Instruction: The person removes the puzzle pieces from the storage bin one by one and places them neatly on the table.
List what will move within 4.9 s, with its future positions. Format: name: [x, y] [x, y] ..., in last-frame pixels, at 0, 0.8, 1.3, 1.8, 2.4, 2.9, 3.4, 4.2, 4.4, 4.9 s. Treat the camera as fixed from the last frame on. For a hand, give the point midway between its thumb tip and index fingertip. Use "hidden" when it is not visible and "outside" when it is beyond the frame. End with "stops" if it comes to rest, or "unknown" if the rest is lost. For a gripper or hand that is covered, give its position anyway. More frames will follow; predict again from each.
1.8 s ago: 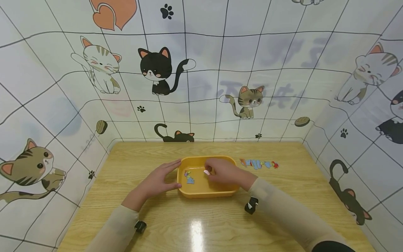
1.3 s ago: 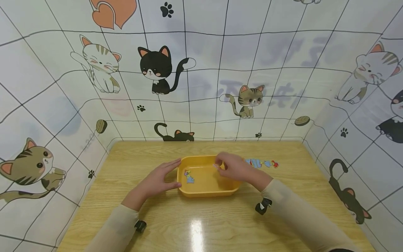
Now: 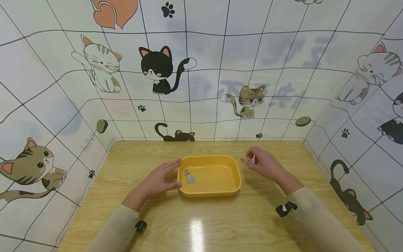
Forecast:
orange and pink puzzle piece: [252, 160] [267, 160] [274, 160] [280, 163] [285, 164] [285, 165] stops
right hand: [249, 160] [265, 160] [271, 160] [277, 162] [283, 164] [285, 164] [285, 165] [284, 165] [283, 163] [272, 157]

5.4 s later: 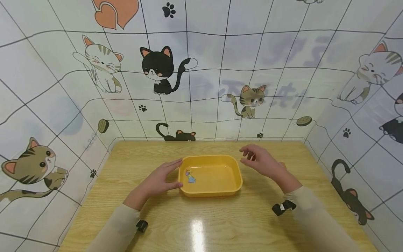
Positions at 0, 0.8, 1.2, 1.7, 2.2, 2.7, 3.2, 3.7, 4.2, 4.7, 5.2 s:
light blue and yellow puzzle piece: [191, 176] [191, 176] [191, 176] [190, 177] [190, 177] [192, 176] [198, 173] [208, 168] [218, 164] [232, 158] [247, 158]
right hand: [243, 157] [203, 171] [195, 174] [192, 178] [192, 178] [194, 178] [200, 174] [210, 168] [220, 164] [233, 159] [247, 157]

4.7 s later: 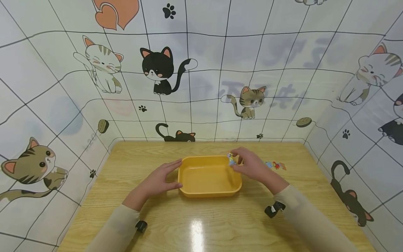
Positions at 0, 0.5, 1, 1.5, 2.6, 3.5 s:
light blue and yellow puzzle piece: [232, 159] [246, 158] [258, 158] [271, 159] [290, 163] [292, 167]
right hand: [233, 159] [247, 158] [259, 158] [273, 159] [291, 163] [294, 168]

